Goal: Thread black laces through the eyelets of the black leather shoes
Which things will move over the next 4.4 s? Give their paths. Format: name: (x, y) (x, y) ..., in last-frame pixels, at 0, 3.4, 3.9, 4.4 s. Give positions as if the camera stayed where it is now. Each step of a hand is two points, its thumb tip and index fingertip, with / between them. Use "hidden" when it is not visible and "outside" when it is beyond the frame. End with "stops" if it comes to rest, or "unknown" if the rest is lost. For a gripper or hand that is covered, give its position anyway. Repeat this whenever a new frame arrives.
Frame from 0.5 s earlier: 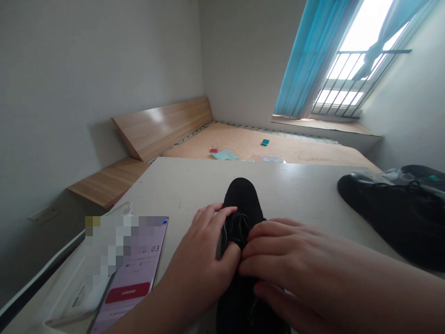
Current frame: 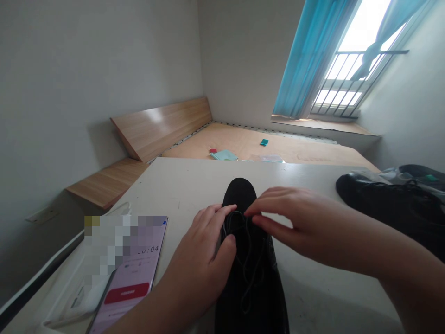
black leather shoe: (249, 269) (182, 164) stops
black leather shoe: (395, 210) (354, 230) (324, 241) (262, 263)
black shoelace: (409, 188) (365, 198) (329, 209) (272, 227)
black insole: (241, 199) (160, 144) stops
right hand: (258, 217)/(249, 225) (380, 259)/(385, 247) unknown

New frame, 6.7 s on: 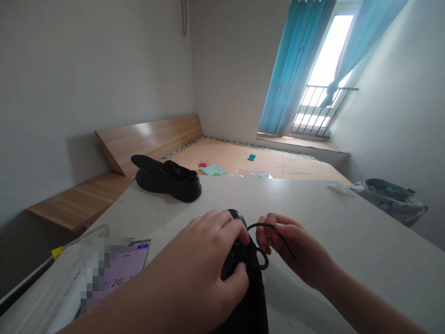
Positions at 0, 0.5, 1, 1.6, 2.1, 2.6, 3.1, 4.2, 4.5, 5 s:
black leather shoe: (247, 283) (239, 277) (235, 270) (240, 274) (237, 277) (238, 277) (241, 279) (238, 274) (237, 274) (238, 279)
black shoelace: (259, 232) (235, 230) (222, 262) (261, 278) (246, 235) (245, 244) (243, 253) (242, 252) (244, 244) (233, 214)
left hand: (241, 261)/(247, 253) (248, 236)/(231, 263) (235, 208)/(223, 241) (245, 251)/(241, 267) (243, 216)/(230, 250) (240, 239)/(237, 259) (237, 254)/(235, 257) (222, 239)/(234, 247) (234, 236)/(241, 241) (237, 212)/(260, 223)
right hand: (272, 224)/(275, 242) (268, 230)/(268, 243) (255, 279)/(248, 279) (304, 260)/(317, 315) (251, 242)/(249, 246) (257, 239)/(253, 244) (250, 253)/(244, 255) (259, 245)/(248, 248) (249, 235)/(243, 242) (248, 233)/(245, 240)

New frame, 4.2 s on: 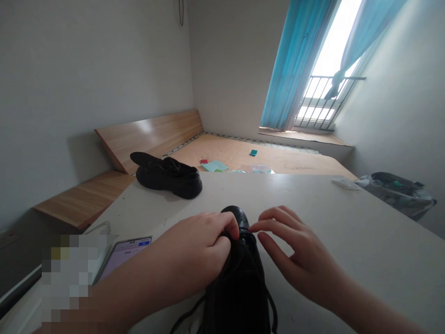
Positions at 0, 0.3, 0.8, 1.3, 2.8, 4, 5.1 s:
black shoelace: (243, 250) (245, 242) (231, 213) (255, 236) (256, 273) (259, 209) (242, 184)
left hand: (222, 237)/(235, 245) (235, 234)/(242, 239) (236, 210)/(262, 222) (229, 222)/(246, 225) (214, 240)/(202, 264) (243, 207)/(259, 233) unknown
right hand: (262, 244)/(250, 246) (251, 232)/(244, 239) (249, 231)/(246, 238) (262, 216)/(268, 241) unknown

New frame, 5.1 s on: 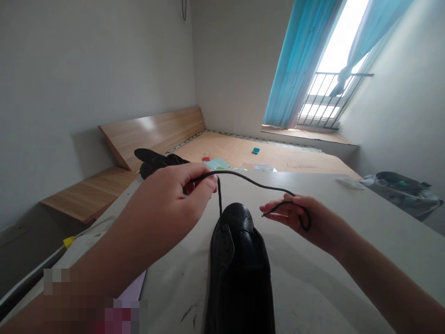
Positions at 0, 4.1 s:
black leather shoe: (240, 272) (250, 286)
black shoelace: (247, 181) (302, 257)
right hand: (287, 197)/(273, 210) (386, 123)/(357, 132)

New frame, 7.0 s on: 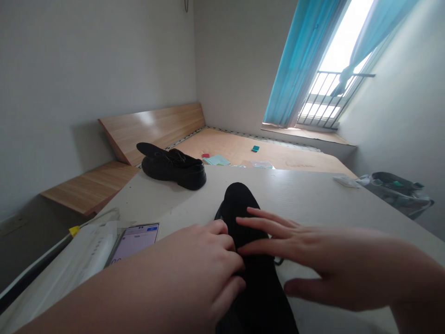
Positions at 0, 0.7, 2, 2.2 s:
black shoelace: (280, 262) (296, 238) (267, 214) (280, 259)
left hand: (245, 282)/(248, 287) (257, 325)/(243, 286) (227, 226)/(238, 235) (229, 232)/(241, 240)
right hand: (287, 277)/(242, 246) (262, 227)/(261, 226) (248, 223)/(242, 235) (263, 274)/(231, 250)

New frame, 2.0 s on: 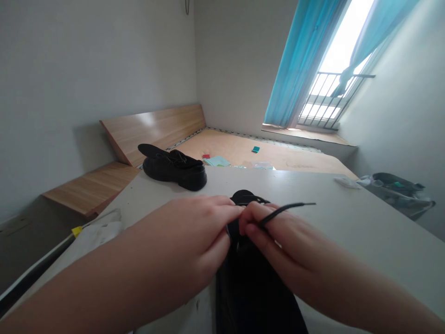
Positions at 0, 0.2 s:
black shoelace: (268, 215) (280, 260)
right hand: (249, 223)/(243, 236) (264, 275)/(232, 251)

